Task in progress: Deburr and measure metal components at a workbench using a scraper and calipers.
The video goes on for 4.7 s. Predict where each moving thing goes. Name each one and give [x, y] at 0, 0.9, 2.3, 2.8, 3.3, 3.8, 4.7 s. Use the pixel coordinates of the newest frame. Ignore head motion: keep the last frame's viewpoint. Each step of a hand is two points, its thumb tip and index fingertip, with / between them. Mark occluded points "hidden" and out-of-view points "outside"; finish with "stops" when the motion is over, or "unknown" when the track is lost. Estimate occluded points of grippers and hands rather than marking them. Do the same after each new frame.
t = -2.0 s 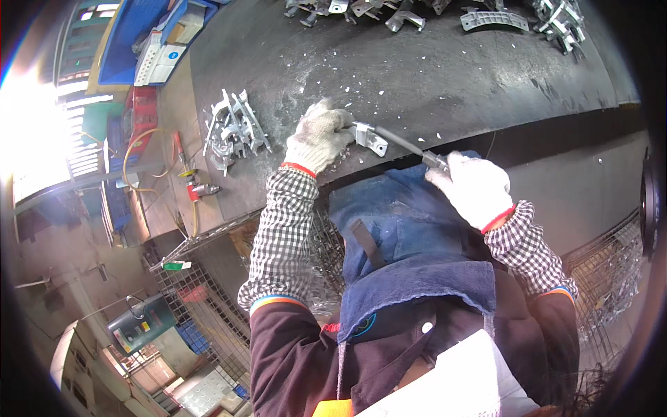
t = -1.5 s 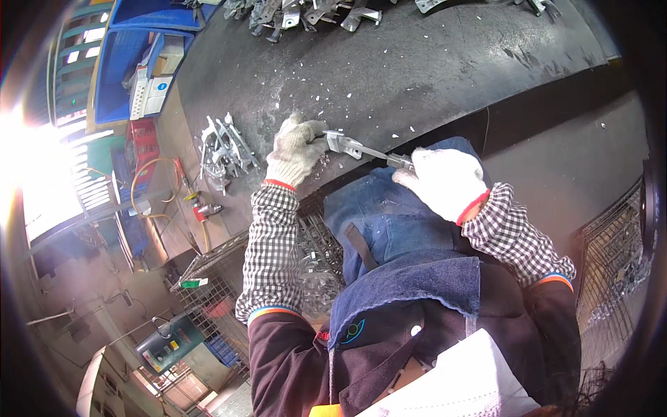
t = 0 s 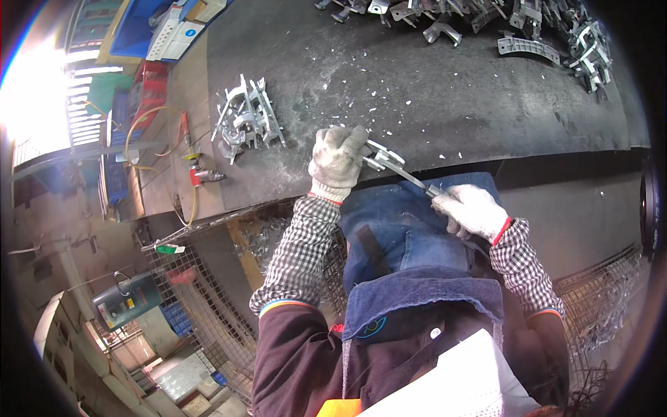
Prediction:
metal hand file: [416, 181] [427, 173] [422, 181] [427, 170] [422, 175] stops
curved cast metal bracket: [370, 152] [383, 155] [393, 157] [392, 150] [364, 127] [368, 144] [368, 147]
left hand: [365, 149]/[366, 133] [366, 149]/[369, 141] [379, 153]/[382, 141] [381, 150]/[383, 136] [347, 122]/[355, 101] [357, 126]/[346, 116] [355, 129]/[346, 118]
right hand: [440, 199]/[444, 211] [440, 194]/[459, 190] [441, 193]/[452, 195] [444, 184]/[460, 193] [443, 202]/[444, 212] [439, 196]/[442, 215] [438, 194]/[449, 196]

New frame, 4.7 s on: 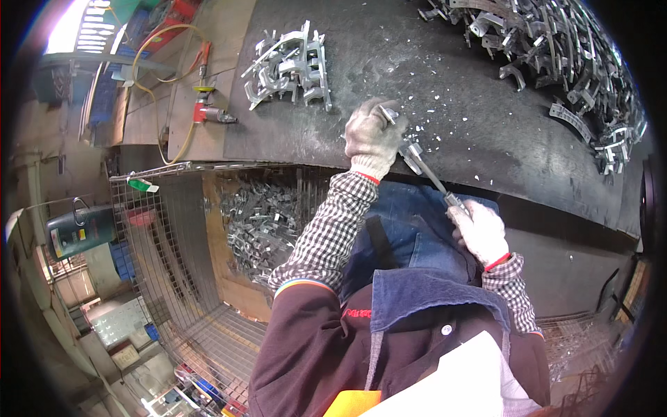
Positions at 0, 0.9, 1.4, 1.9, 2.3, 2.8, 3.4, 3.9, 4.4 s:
metal hand file: [439, 186] [445, 185] [442, 187] [451, 181] [456, 174] [453, 191] [449, 182] [436, 185] [448, 183]
curved cast metal bracket: [404, 143] [411, 143] [413, 145] [423, 140] [428, 137] [428, 155] [413, 159] [409, 160] [420, 156]
left hand: [398, 121]/[393, 108] [406, 126]/[396, 112] [409, 128]/[400, 114] [413, 122]/[405, 115] [417, 113]/[405, 109] [432, 115]/[427, 102] [417, 118]/[416, 107] [404, 118]/[405, 106] [419, 116]/[409, 114]
right hand: [454, 209]/[460, 214] [460, 215]/[455, 232] [456, 210]/[449, 226] [456, 214]/[464, 209] [464, 204]/[485, 193] [456, 213]/[464, 218] [449, 210]/[470, 207] [444, 210]/[466, 206] [446, 202]/[468, 202]

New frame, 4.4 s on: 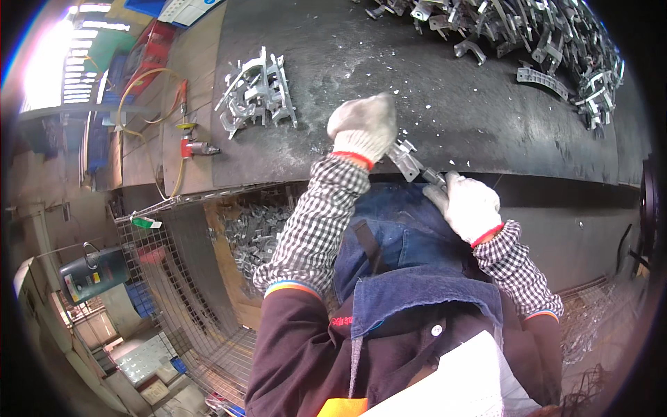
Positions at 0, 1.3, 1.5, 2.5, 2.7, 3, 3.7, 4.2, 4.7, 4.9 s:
metal hand file: [428, 174] [439, 165] [437, 161] [453, 154] [437, 185] [424, 198] [418, 217] [447, 168] [439, 172] [437, 173]
curved cast metal bracket: [396, 152] [408, 149] [406, 139] [390, 176] [384, 177] [386, 174] [398, 168] [375, 127] [416, 174] [418, 179]
left hand: [386, 114]/[378, 114] [394, 118]/[392, 115] [407, 120]/[406, 98] [387, 173]/[397, 159] [378, 165]/[389, 159] [374, 156]/[386, 152] [398, 162]/[412, 159] [387, 144]/[378, 134] [430, 187]/[424, 182] [425, 186]/[421, 181]
right hand: [429, 194]/[453, 189] [441, 190]/[462, 190] [451, 186]/[464, 192] [468, 196]/[472, 183] [465, 211]/[468, 194] [452, 227]/[456, 213] [443, 247]/[440, 246] [460, 200]/[461, 209] [453, 203]/[458, 204] [455, 203]/[464, 201]

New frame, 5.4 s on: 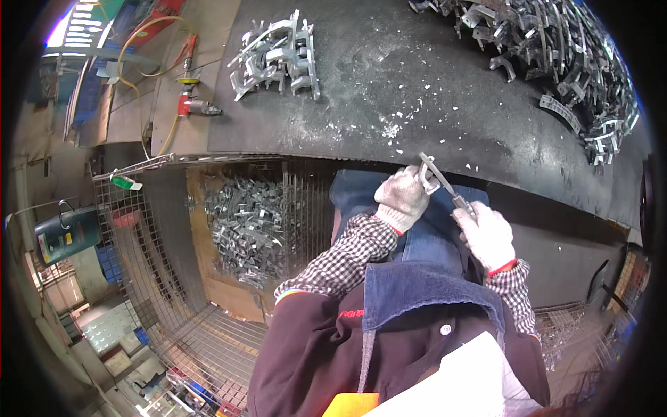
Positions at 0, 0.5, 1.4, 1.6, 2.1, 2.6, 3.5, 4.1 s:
metal hand file: [446, 186] [443, 181] [465, 157] [437, 175] [438, 178] [436, 179] [464, 163] [451, 158]
curved cast metal bracket: [427, 176] [429, 177] [419, 188] [399, 166] [407, 165] [409, 164] [382, 130] [404, 142]
left hand: [429, 181]/[425, 166] [429, 185]/[424, 166] [434, 203]/[431, 186] [411, 176]/[410, 164] [415, 178]/[411, 160] [417, 179]/[414, 165] [383, 154]/[378, 128] [402, 147]/[406, 130]
right hand: [460, 212]/[466, 215] [455, 205]/[455, 221] [470, 192]/[474, 192] [449, 206]/[461, 205] [448, 210]/[463, 210] [442, 206]/[459, 205] [471, 195]/[471, 201] [468, 197]/[470, 199]

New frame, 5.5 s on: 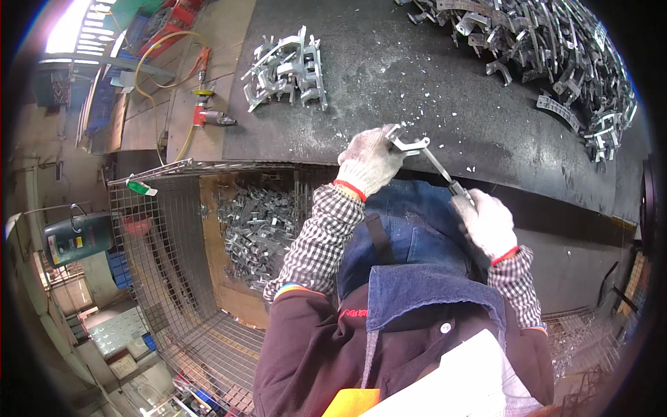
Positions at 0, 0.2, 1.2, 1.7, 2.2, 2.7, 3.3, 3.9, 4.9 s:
metal hand file: [445, 174] [447, 171] [459, 164] [440, 177] [434, 187] [449, 170] [419, 195] [443, 214] [456, 182]
curved cast metal bracket: [404, 144] [403, 143] [415, 144] [413, 147] [386, 155] [375, 154] [385, 138] [410, 194] hidden
curved cast metal bracket: [301, 56] [301, 56] [301, 56] [301, 56] [301, 56] [301, 56] [301, 56] [301, 56] [287, 50]
left hand: [400, 151]/[400, 138] [403, 148]/[396, 137] [403, 147]/[399, 141] [402, 150]/[398, 136] [406, 155]/[406, 133] [387, 157]/[385, 130] [405, 128]/[395, 101] [402, 195]/[420, 185] [296, 66]/[286, 63]
right hand: [460, 199]/[465, 202] [457, 202]/[464, 208] [466, 196]/[479, 191] [456, 199]/[456, 212] [452, 226]/[445, 228] [461, 218]/[458, 214] [447, 237]/[441, 238] [459, 231]/[459, 239] [472, 207]/[470, 222]

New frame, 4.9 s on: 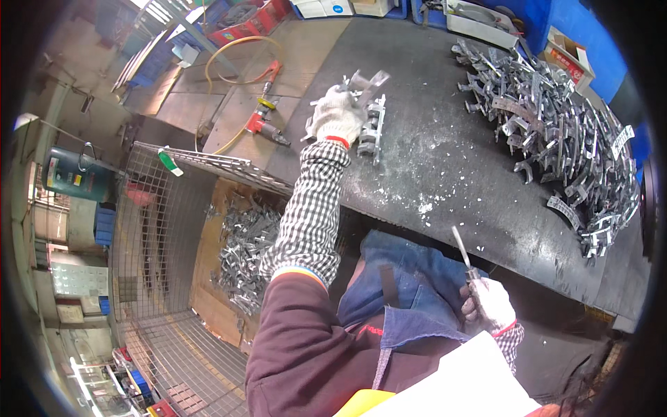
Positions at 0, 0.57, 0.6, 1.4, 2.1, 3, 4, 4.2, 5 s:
metal hand file: [465, 255] [471, 254] [470, 256] [465, 255] [458, 259] [458, 258] [452, 250] [453, 250] [440, 250]
curved cast metal bracket: [362, 96] [440, 213] [440, 215] [438, 215] [436, 215] [433, 214] [431, 212] [432, 213] [423, 219]
left hand: [365, 113]/[355, 107] [433, 212]/[437, 205] [433, 213]/[437, 206] [435, 213]/[436, 204] [432, 213]/[435, 204] [428, 209]/[432, 200] [423, 207]/[431, 197] [425, 208]/[433, 197] [418, 212]/[431, 203]
right hand: [474, 279]/[467, 293] [478, 280]/[476, 289] [477, 280]/[476, 292] [471, 282]/[478, 282] [465, 294]/[469, 282] [460, 282]/[472, 287] [454, 270]/[461, 278] [455, 271]/[462, 278] [452, 270]/[451, 282]

